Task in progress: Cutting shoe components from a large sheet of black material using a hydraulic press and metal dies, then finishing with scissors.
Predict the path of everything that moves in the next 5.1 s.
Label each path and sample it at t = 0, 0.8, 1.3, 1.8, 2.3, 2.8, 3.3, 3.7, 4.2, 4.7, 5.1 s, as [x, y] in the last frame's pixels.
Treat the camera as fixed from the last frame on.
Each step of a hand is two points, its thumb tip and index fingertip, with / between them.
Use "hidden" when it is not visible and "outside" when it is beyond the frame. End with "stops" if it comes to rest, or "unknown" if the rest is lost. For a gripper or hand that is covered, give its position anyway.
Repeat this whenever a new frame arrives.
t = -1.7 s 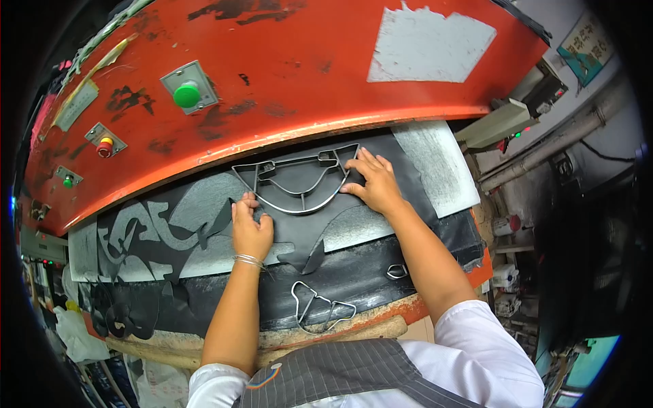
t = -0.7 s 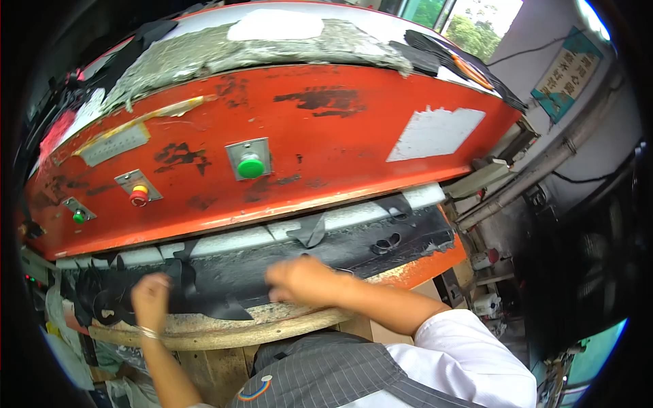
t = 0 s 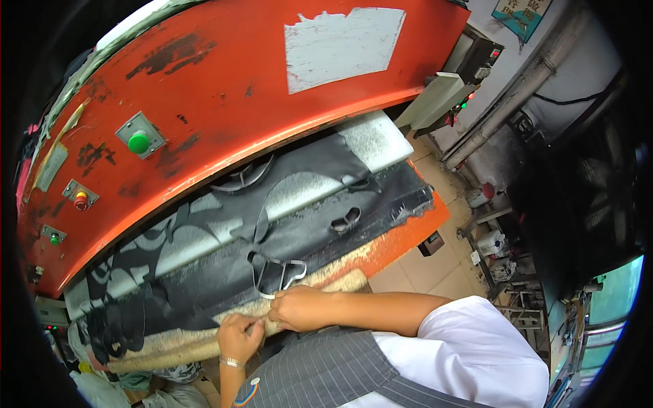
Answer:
large curved metal cutting die: [243, 176] [231, 233] [223, 290] [271, 280] [301, 264] [340, 166] [329, 164] [328, 170] [327, 174] [332, 165] [334, 169]
large black sheet with cutouts: [219, 214] [219, 214] [219, 214] [219, 214] [219, 214] [219, 214] [219, 214] [263, 214] [268, 219] [249, 218] [245, 222]
left hand: [259, 322]/[256, 320] [186, 270]/[210, 247] [180, 302]/[202, 276] [227, 295]/[253, 272] [273, 272]/[290, 261] [211, 305]/[193, 299] [256, 214]/[247, 203] [281, 168]/[280, 162] [285, 164]/[283, 165] [297, 188]/[289, 162] [296, 193]/[294, 169]
right hand: [277, 319]/[273, 308] [258, 275]/[242, 235] [281, 329]/[236, 302] [322, 324]/[290, 297] [350, 304]/[334, 294] [333, 217]/[324, 188] [313, 193]/[308, 175] [348, 153]/[354, 147] [348, 163]/[353, 161] [377, 197]/[373, 174] [384, 199]/[377, 179]

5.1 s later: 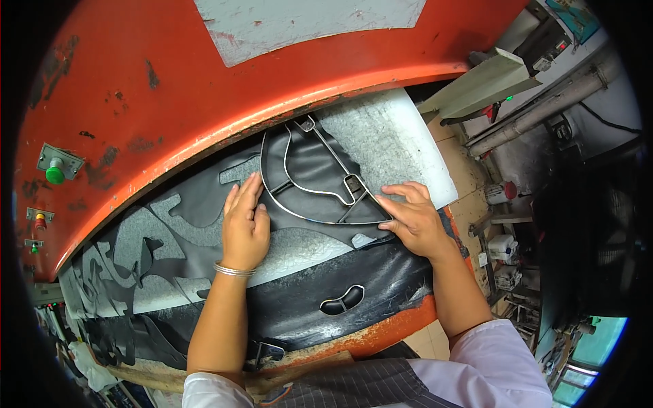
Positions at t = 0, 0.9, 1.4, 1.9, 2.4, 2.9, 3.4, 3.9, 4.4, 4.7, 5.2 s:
large curved metal cutting die: [314, 178] [314, 180] [314, 186] [316, 182] [308, 205] [266, 159] [266, 159] [266, 159] [266, 159] [259, 145] [242, 185]
large black sheet with cutouts: [209, 226] [209, 229] [209, 240] stops
left hand: [260, 208]/[258, 175] [280, 236]/[286, 216] [271, 227]/[270, 214] [268, 214]/[265, 198] [282, 230]/[279, 216] [231, 231]/[227, 209] [49, 265]/[43, 266] [154, 323]/[154, 314] [196, 328]/[196, 330] [200, 315]/[202, 317] [256, 258]/[266, 234]
right hand: [382, 228]/[377, 199] [391, 227]/[404, 213] [386, 238]/[402, 199] [371, 228]/[370, 192] [384, 241]/[384, 204] [367, 237]/[375, 191] [72, 230]/[65, 204] [207, 309]/[212, 289] [266, 329]/[277, 304] [272, 217]/[279, 182] [311, 227]/[317, 190]

